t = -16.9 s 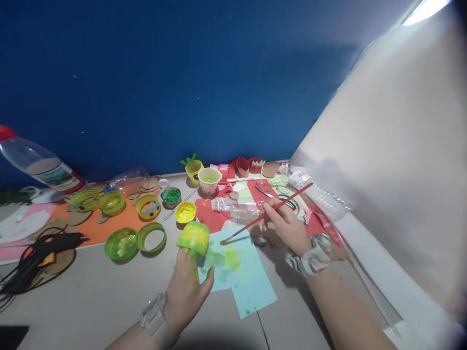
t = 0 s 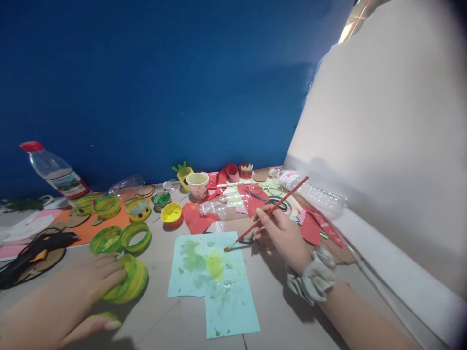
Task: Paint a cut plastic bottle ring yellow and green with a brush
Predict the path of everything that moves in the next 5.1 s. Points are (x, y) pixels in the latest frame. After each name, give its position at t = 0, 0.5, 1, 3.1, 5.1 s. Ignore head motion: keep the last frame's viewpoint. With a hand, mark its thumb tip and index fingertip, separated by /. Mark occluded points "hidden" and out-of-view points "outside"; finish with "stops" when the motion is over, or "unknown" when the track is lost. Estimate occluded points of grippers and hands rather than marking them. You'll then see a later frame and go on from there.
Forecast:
red paintbrush: (267, 214) (266, 216) (224, 261) (226, 280) (222, 268)
paint-stained light blue paper: (217, 277) (217, 277) (217, 277) (215, 256) (224, 245)
right hand: (256, 209)/(259, 216) (265, 203)/(265, 214) (250, 295)/(241, 290) (220, 263)/(222, 265) (232, 233)/(225, 230)

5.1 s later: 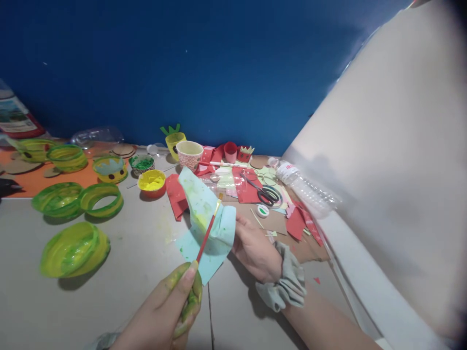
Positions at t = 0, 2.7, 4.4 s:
red paintbrush: (201, 251) hidden (198, 274)
paint-stained light blue paper: (208, 226) (227, 206) (225, 221)
right hand: (221, 214)/(213, 210) (235, 207)/(231, 194) (237, 209)/(216, 211)

